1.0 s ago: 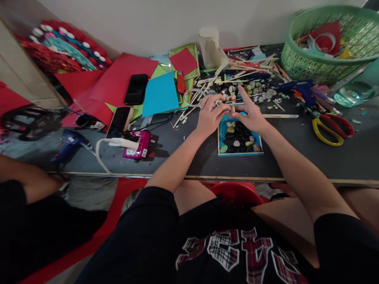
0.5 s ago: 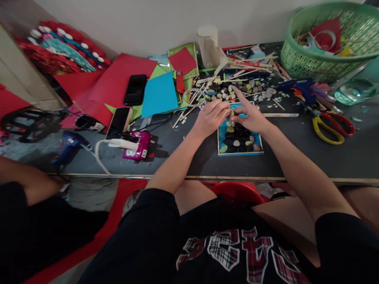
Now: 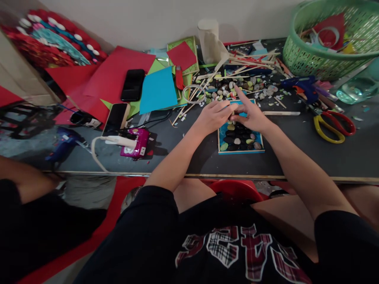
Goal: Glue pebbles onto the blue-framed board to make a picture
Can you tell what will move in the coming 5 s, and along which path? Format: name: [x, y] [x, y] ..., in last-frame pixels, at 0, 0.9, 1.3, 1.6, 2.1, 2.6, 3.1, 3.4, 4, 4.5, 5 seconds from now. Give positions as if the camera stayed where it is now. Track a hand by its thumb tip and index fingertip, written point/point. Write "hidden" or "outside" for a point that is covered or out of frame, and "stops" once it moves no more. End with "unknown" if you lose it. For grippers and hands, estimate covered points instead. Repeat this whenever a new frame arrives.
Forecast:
left hand: [228, 113]/[236, 108] [234, 112]/[232, 95] [234, 112]/[230, 98] [233, 113]/[230, 98] [233, 114]/[229, 99] [234, 115]/[231, 99] [234, 117]/[232, 100] [233, 119]/[232, 100] [232, 120]/[232, 101] [233, 119]/[232, 100] [234, 117]/[232, 101]
right hand: [229, 119]/[229, 89] [236, 105]/[254, 66] [234, 105]/[246, 70] [233, 106]/[244, 70] [233, 106]/[238, 73] [233, 108]/[235, 81] [234, 110]/[234, 89] stops

